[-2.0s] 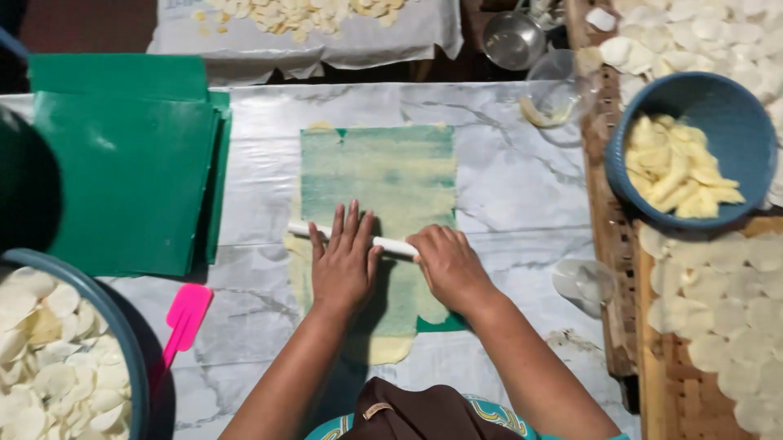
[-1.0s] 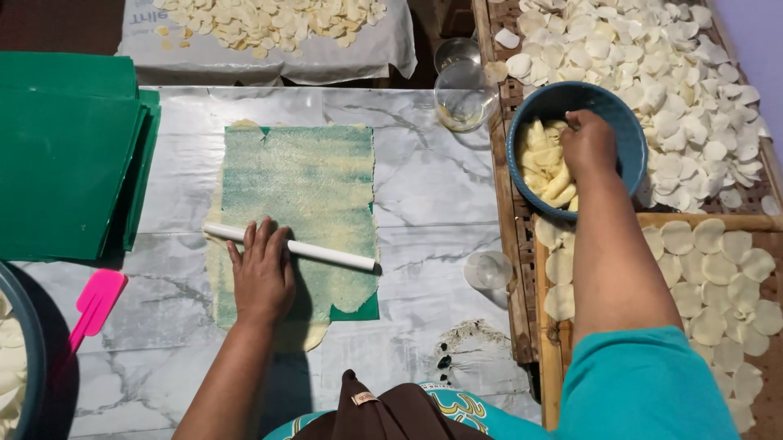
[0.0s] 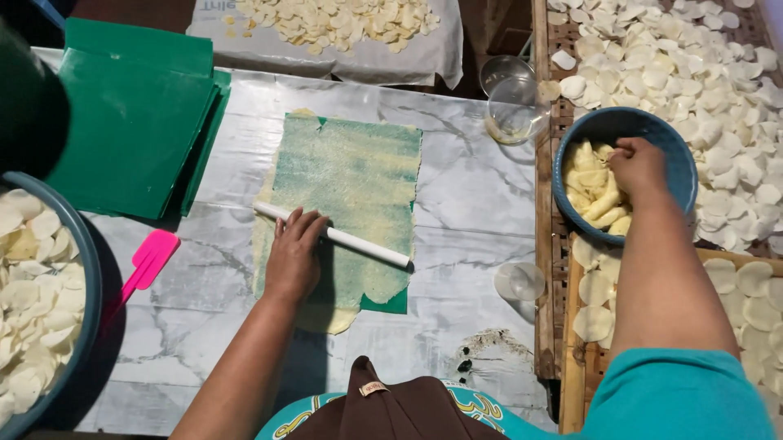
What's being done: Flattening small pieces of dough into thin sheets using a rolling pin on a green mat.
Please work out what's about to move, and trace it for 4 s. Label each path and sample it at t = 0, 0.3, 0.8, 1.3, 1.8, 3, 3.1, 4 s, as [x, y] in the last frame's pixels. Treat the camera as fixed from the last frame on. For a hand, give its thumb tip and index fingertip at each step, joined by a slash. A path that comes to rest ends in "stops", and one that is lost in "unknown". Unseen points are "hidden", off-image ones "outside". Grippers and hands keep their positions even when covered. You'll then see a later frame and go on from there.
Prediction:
white rolling pin: [332, 233] [332, 235] [331, 234] [344, 237] [355, 246] [339, 157] [339, 151] [323, 134]
larger yellow dough piece: hidden [615, 146] [638, 140] [376, 155] [368, 150] [356, 139] stops
left hand: [310, 245]/[327, 221] [310, 245]/[328, 221] [309, 243]/[326, 220] [321, 227]/[328, 201] [328, 172]/[340, 143] [291, 155]/[294, 148] [297, 153]/[295, 142] [285, 113]/[272, 86]
right hand: [615, 151]/[617, 141] [623, 149]/[629, 145] [657, 142]/[654, 133] [367, 155]/[370, 140] [354, 144]/[348, 121] [375, 170]/[370, 150] [371, 159]/[362, 137] [339, 124]/[366, 97]

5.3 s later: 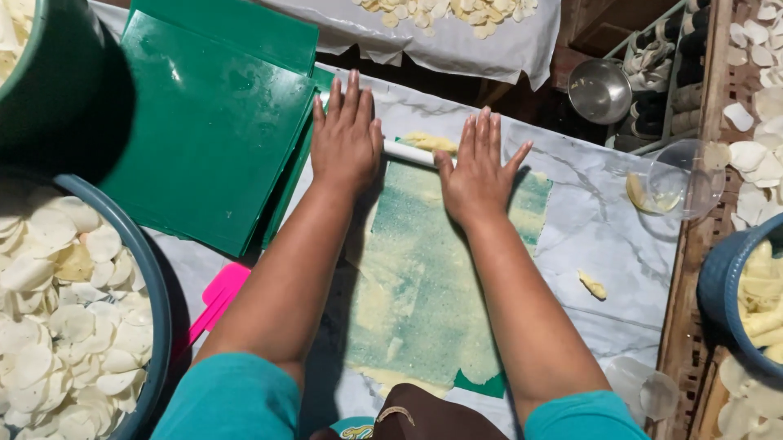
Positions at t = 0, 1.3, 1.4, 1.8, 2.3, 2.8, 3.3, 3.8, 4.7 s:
white rolling pin: [406, 152] [422, 146] [423, 146] [434, 154] [426, 153] [493, 242] [499, 215] [496, 187] [493, 235]
larger yellow dough piece: [429, 143] [435, 130] [465, 108] [606, 181] [524, 258] [493, 312] stops
left hand: [378, 122]/[368, 86] [386, 102]/[373, 59] [386, 101]/[375, 58] [403, 157]/[395, 129] [388, 156]/[387, 142] [473, 250]/[472, 235] [502, 192]/[491, 151] [497, 137]/[493, 92] [480, 178]/[475, 131]
right hand: [437, 148]/[472, 116] [448, 125]/[447, 121] [476, 100]/[476, 98] [629, 186]/[620, 188] [535, 263]/[537, 250] [536, 254]/[547, 235] [538, 208]/[564, 185] [543, 156]/[577, 129] [553, 205]/[573, 182]

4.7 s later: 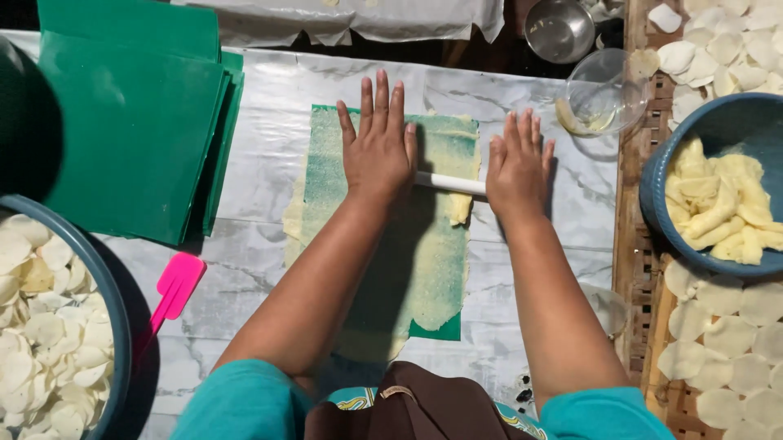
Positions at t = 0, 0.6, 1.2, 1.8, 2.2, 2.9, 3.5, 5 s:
white rolling pin: [445, 182] [431, 213] [434, 201] [442, 223] [427, 239] [426, 239] [419, 257] [412, 283]
left hand: [414, 126]/[400, 83] [404, 204]/[394, 163] [417, 164]/[407, 126] [412, 187]/[403, 143] [408, 212]/[406, 168] [400, 205]/[386, 168] [398, 241]/[387, 203] [400, 248]/[388, 207]
right hand: [493, 139]/[510, 114] [477, 237]/[474, 208] [477, 202]/[501, 172] [489, 210]/[498, 183] [469, 239]/[489, 208] [476, 222]/[491, 197] [462, 252]/[482, 221] [466, 260]/[471, 225]

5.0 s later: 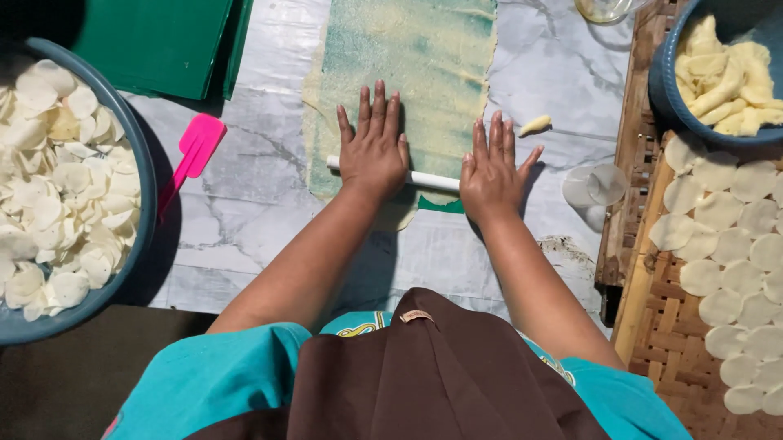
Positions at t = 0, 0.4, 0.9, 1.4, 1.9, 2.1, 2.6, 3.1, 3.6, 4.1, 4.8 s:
white rolling pin: [412, 177] [408, 204] [403, 250] [424, 222] [425, 220] [429, 203] [421, 224] [420, 213] [422, 190] [419, 186] [419, 216]
small yellow dough strip: [535, 125] [535, 125] [535, 125] [535, 125] [535, 125] [535, 125] [500, 173] [443, 212] [443, 212] [443, 212] hidden
left hand: [403, 137]/[394, 92] [394, 182]/[385, 137] [381, 247]/[379, 214] [403, 222]/[395, 185] [407, 217]/[397, 176] [419, 182]/[405, 145] [400, 213]/[402, 208] [405, 208]/[406, 198] [420, 184]/[412, 149] [419, 167]/[412, 132] [404, 185]/[389, 147]
right hand: [470, 156]/[478, 120] [457, 196]/[467, 161] [462, 272]/[460, 250] [464, 245]/[493, 214] [464, 245]/[499, 212] [484, 198]/[507, 171] [498, 184]/[501, 172] [468, 236]/[474, 210] [458, 190]/[483, 158] [452, 188]/[483, 152] [455, 205]/[477, 172]

